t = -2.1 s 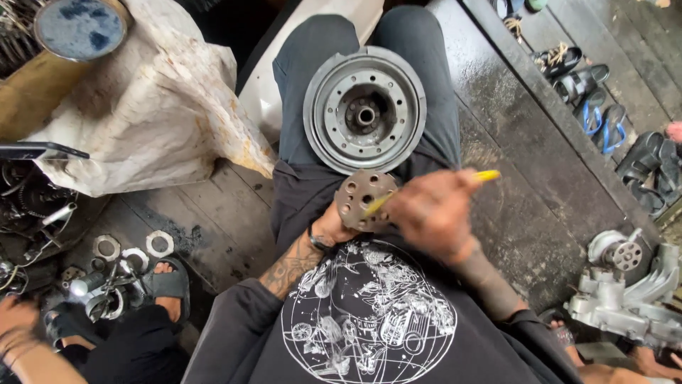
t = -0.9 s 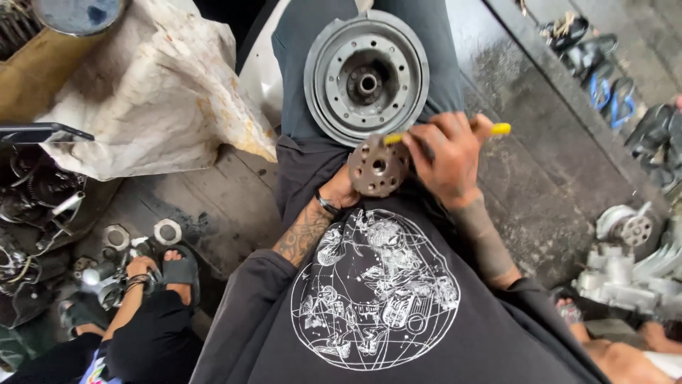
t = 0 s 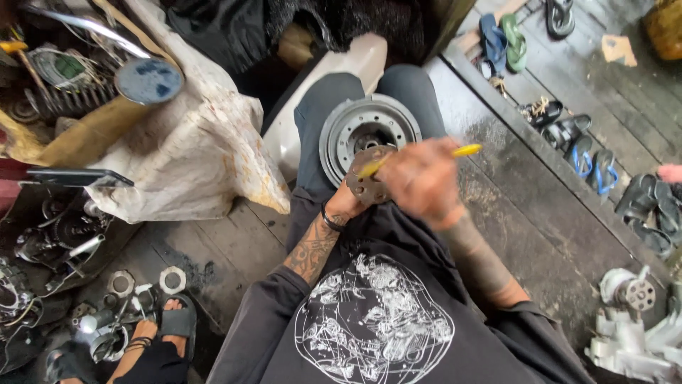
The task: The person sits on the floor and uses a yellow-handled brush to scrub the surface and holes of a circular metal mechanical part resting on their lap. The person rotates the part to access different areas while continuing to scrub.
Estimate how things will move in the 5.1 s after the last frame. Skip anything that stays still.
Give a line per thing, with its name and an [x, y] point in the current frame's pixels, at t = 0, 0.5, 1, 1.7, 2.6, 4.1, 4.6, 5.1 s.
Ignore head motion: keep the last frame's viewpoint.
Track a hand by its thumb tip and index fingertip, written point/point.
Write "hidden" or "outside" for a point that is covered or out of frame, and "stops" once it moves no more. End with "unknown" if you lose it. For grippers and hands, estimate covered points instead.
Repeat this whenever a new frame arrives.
yellow-handled brush: [419, 159] [426, 135] [419, 143] [408, 154] [412, 164] [432, 135] [428, 148] [422, 170]
rusty round metal part with holes: [374, 175] [374, 158] [377, 158] [377, 156] [380, 159] stops
left hand: [364, 154]/[379, 158] [367, 147]/[382, 154] [369, 146]/[384, 155] [365, 145]/[381, 154] [371, 151]/[386, 165] [367, 159]/[379, 174] [364, 154]/[377, 167] [366, 155]/[379, 166]
right hand: [381, 165]/[389, 162] [384, 150]/[388, 145] [379, 158]/[385, 155] [374, 158]/[380, 155] [378, 168]/[385, 165] [388, 144]/[398, 141] [390, 159]/[399, 157] [390, 173]/[395, 168]

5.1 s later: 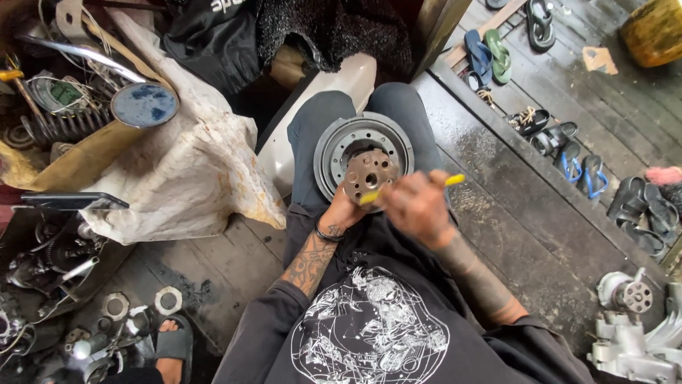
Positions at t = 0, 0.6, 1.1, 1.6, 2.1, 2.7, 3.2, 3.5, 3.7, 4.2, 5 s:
yellow-handled brush: [412, 189] [436, 180] [430, 181] [430, 178] [428, 172] [426, 157] [411, 164] [403, 177] [415, 169] [414, 181] [432, 186]
left hand: [358, 175]/[371, 185] [361, 176]/[374, 183] [364, 176]/[377, 180] [366, 175]/[379, 176] [369, 176]/[382, 175] [373, 177]/[386, 173] [368, 177]/[382, 174] [367, 172]/[387, 178] stops
right hand: [381, 193]/[386, 188] [400, 187]/[406, 187] [398, 188]/[403, 190] [395, 183]/[399, 183] [393, 178]/[397, 175] [394, 159]/[398, 153] [374, 165]/[381, 163] [362, 186]/[369, 179] [375, 181]/[381, 182] [374, 193]/[382, 190] [393, 195]/[400, 194]

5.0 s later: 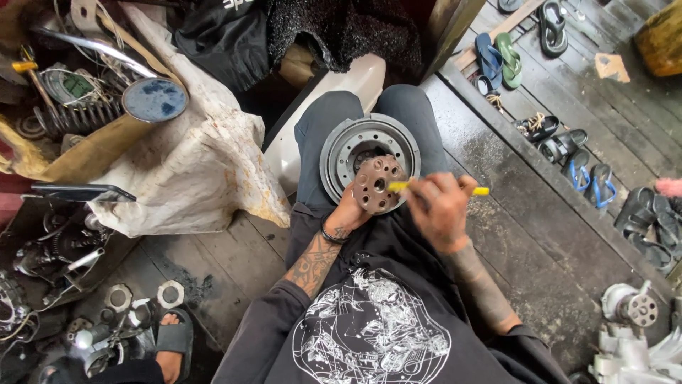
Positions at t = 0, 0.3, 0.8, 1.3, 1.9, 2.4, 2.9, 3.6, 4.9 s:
yellow-handled brush: [438, 189] [434, 193] [442, 188] [445, 184] [431, 194] [432, 190] [430, 184] [434, 166] [404, 183]
right hand: [398, 197]/[405, 196] [398, 197]/[404, 197] [403, 195]/[409, 193] [407, 191]/[413, 190] [404, 191]/[408, 192] [400, 189]/[405, 187] [398, 185]/[402, 182] [394, 168]/[399, 173] [366, 187]/[370, 182]

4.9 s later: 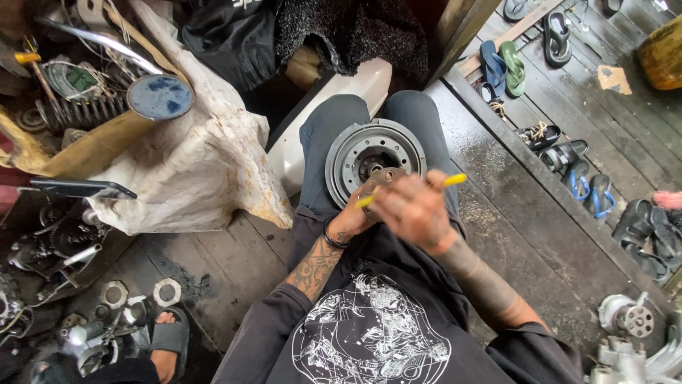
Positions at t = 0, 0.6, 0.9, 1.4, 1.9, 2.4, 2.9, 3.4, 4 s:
yellow-handled brush: [411, 191] [417, 202] [428, 197] [441, 200] [452, 198] [456, 186] [452, 182] [451, 170] [435, 176]
right hand: [373, 194]/[377, 189] [381, 206]/[390, 203] [389, 204]/[396, 198] [405, 203]/[410, 199] [415, 198]/[422, 194] [417, 190]/[421, 187] [412, 188]/[417, 182] [410, 175]/[415, 172] [394, 180]/[401, 181]

